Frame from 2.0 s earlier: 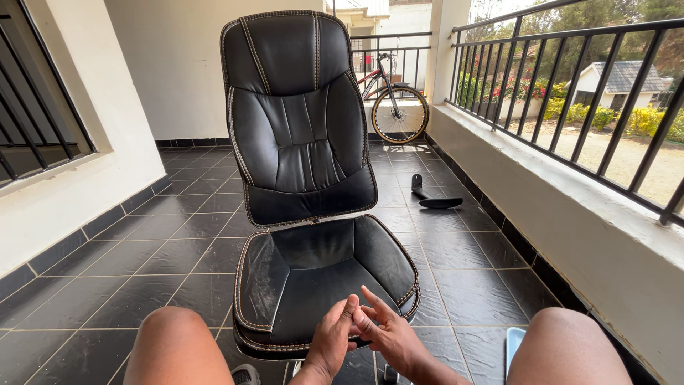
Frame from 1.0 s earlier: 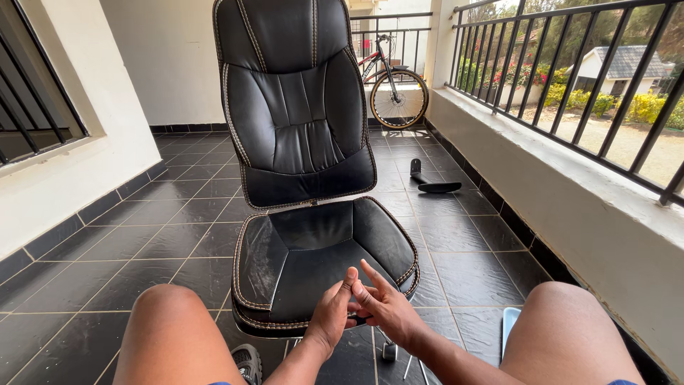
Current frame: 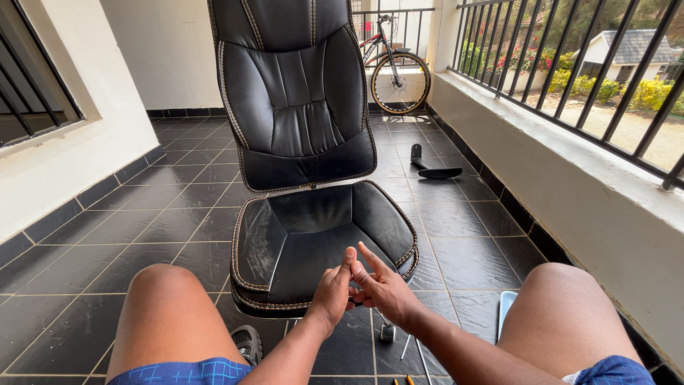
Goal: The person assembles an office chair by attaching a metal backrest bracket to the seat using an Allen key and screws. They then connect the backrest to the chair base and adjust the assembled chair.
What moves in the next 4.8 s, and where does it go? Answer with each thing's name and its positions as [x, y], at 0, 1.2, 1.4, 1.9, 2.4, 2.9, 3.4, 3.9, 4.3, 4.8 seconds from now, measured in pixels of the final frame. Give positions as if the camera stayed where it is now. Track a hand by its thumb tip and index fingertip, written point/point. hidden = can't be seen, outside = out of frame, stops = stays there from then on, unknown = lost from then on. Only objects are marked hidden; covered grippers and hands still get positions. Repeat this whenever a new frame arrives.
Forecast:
left hand: [349, 250]/[364, 280] [348, 250]/[362, 285] [348, 250]/[362, 285] [348, 249]/[361, 287] [346, 249]/[360, 280] [342, 245]/[337, 216] [342, 242]/[326, 224] [317, 210]/[299, 197] [275, 131]/[270, 130] [223, 45]/[249, 69]
right hand: [355, 264]/[364, 245] [354, 263]/[363, 243] [354, 263]/[363, 242] [355, 263]/[363, 243] [353, 264]/[362, 243] [349, 261]/[364, 213] [349, 256]/[366, 221] [324, 222]/[344, 195] [279, 145]/[303, 135] [230, 64]/[260, 77]

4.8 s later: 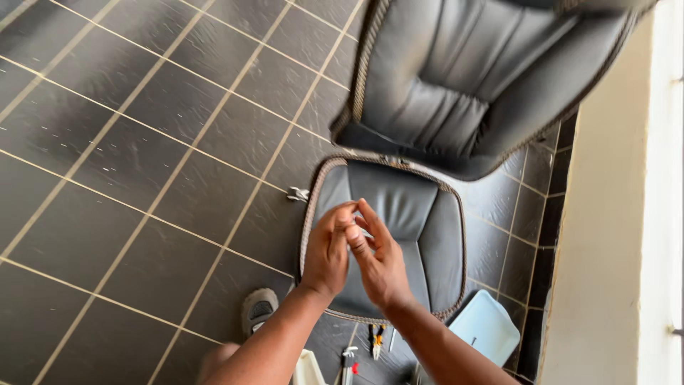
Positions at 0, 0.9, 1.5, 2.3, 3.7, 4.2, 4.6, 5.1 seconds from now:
left hand: [344, 212]/[356, 203] [331, 170]/[351, 193] [337, 151]/[360, 184] [300, 80]/[345, 143] outside/[269, 369] outside outside outside
right hand: [350, 229]/[362, 200] [344, 198]/[356, 188] [349, 186]/[372, 180] [295, 119]/[365, 133] outside/[325, 382] outside/[313, 383] outside/[304, 383] outside

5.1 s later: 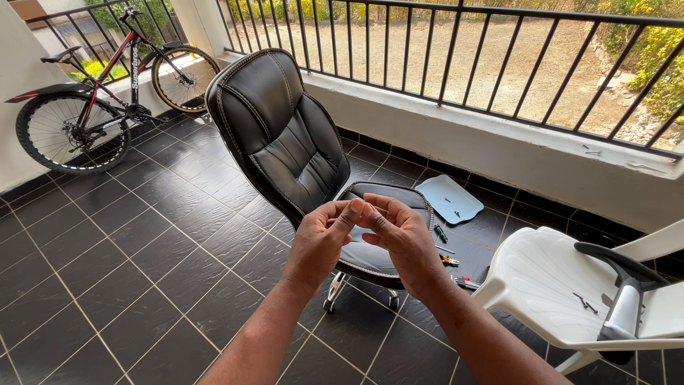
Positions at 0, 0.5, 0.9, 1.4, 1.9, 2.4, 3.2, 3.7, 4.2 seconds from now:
black leather office chair: [312, 180] [312, 180] [312, 180] [312, 180] [312, 180] [313, 176] [311, 158] [327, 133] [327, 133]
left hand: [356, 205]/[363, 210] [358, 201]/[362, 204] [356, 186]/[351, 180] [337, 164]/[330, 169] [340, 132]/[343, 164] [283, 131]/[250, 144] [220, 110]/[239, 140] [260, 122]/[284, 151] [276, 143]/[302, 170]
right hand: [369, 210]/[362, 200] [366, 205]/[357, 200] [370, 189]/[343, 193] [363, 177]/[345, 182] [324, 145]/[322, 155] [326, 127]/[321, 143] [334, 116]/[328, 135] [341, 125]/[336, 141] [350, 147]/[349, 155]

